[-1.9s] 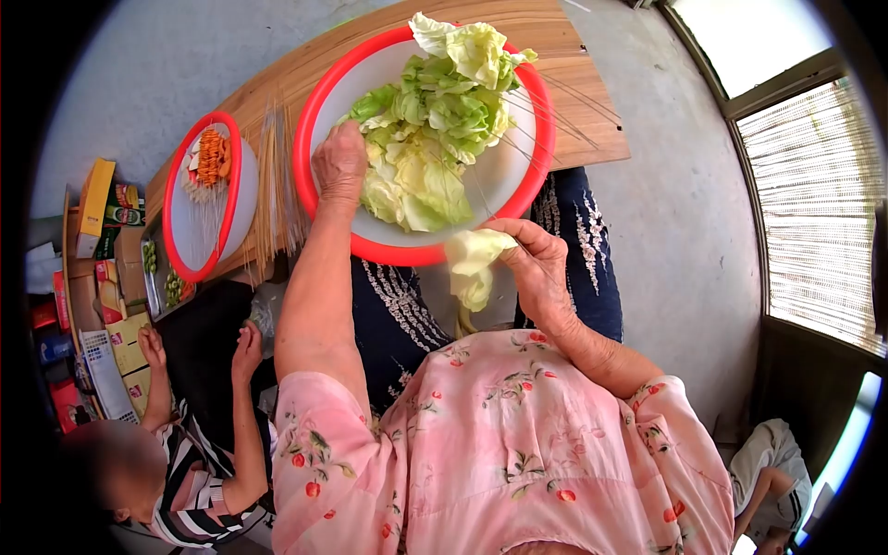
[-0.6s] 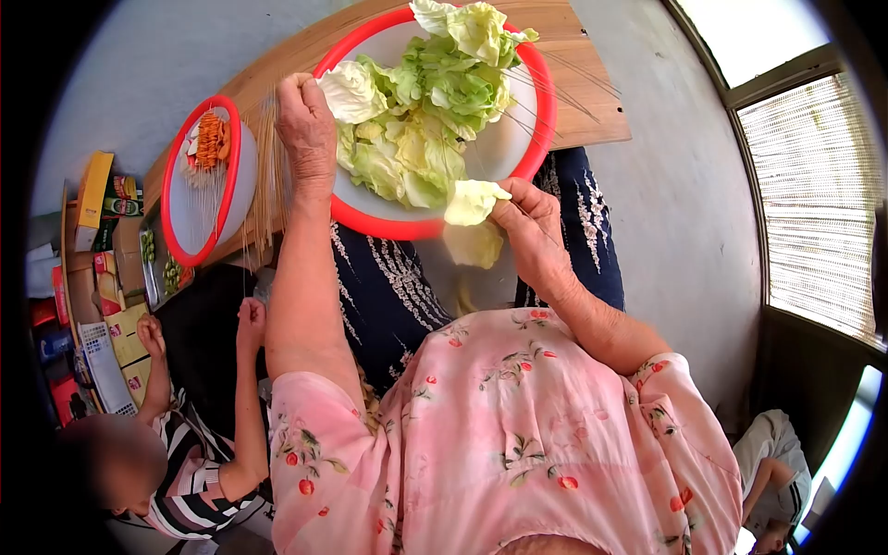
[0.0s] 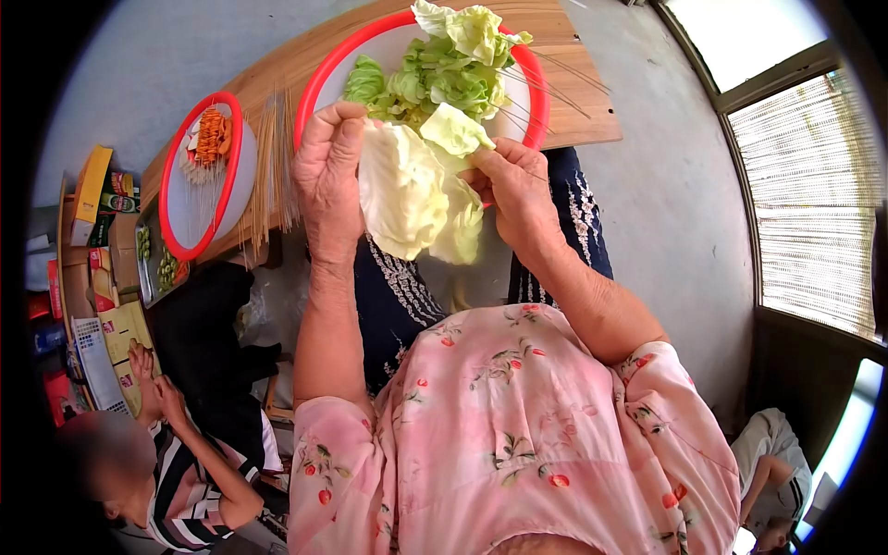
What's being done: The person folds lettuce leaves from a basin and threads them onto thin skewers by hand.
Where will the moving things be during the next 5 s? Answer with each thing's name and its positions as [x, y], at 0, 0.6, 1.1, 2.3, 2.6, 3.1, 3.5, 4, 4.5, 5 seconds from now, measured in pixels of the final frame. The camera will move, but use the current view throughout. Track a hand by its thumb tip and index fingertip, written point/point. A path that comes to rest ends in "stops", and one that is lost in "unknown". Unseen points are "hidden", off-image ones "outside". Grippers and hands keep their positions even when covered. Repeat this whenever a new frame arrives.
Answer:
thin skewer with folded lettuce leaves: [458, 173] [452, 241] [448, 244] [429, 243] [426, 240] [426, 243] [432, 230] [433, 224] [431, 223] [425, 223]
large pale lettuce leaf: [401, 187] [431, 185] [417, 191] [400, 200] [400, 193] [402, 198] [399, 183] [399, 178] [405, 178] [397, 179]
left hand: [353, 120]/[361, 109] [422, 151]/[420, 132] [396, 148]/[404, 145] [349, 161]/[372, 153] [360, 163]/[384, 153] [366, 170]/[384, 155] [356, 195]/[357, 176] [409, 219]/[401, 200] [403, 206]/[410, 187] [399, 209]/[399, 196]
right hand: [472, 151]/[461, 158] [457, 159]/[445, 164] [440, 156]/[436, 167] [438, 230]/[432, 185] [436, 230]/[430, 183] [443, 229]/[432, 189] [443, 216]/[443, 178] [450, 203]/[446, 176] [454, 197]/[443, 182] [438, 214]/[436, 194]

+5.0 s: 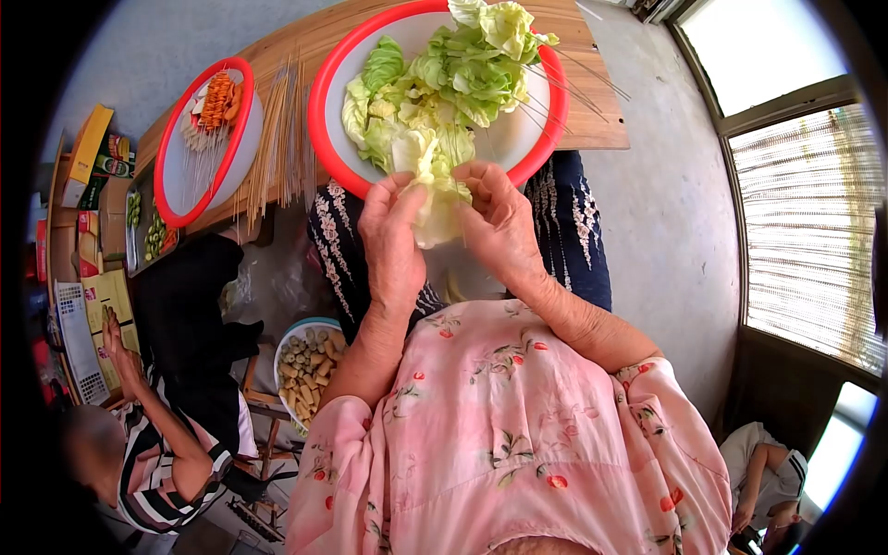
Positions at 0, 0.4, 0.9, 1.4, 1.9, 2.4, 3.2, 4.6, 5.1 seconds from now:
thin skewer with folded lettuce leaves: [443, 204] [444, 204] [448, 200] [450, 200] [452, 201] [453, 194] [436, 200] [480, 238] [455, 194]
large pale lettuce leaf: [416, 158] [414, 159] [413, 158] [406, 178] [402, 182] [395, 175] [383, 183] [446, 217] [411, 194]
left hand: [418, 186]/[417, 174] [419, 194]/[412, 185] [434, 199]/[424, 182] [443, 200]/[412, 160] [438, 203]/[409, 157] [437, 195]/[400, 149] [420, 202]/[385, 155] [463, 235]/[445, 183] [429, 205]/[414, 169]
right hand: [457, 196]/[457, 176] [461, 191]/[461, 187] [471, 187]/[467, 187] [473, 186]/[466, 189] [456, 198]/[453, 183] [499, 157]/[484, 150] [456, 190]/[456, 176] [462, 156]/[473, 155] [515, 136]/[490, 132]

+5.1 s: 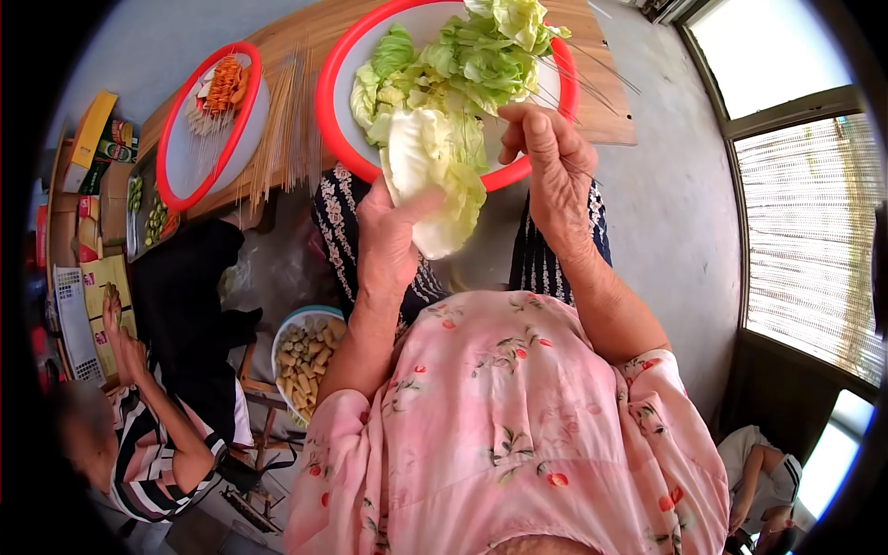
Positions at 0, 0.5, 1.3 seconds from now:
thin skewer with folded lettuce leaves: [466, 178] [429, 153] [427, 130]
large pale lettuce leaf: [420, 178] [372, 142] [367, 135]
left hand: [438, 189]/[424, 153] [395, 151]/[374, 123] [397, 145]/[365, 111]
right hand: [530, 121]/[504, 117] [556, 135]/[517, 136] [510, 185]/[502, 171]

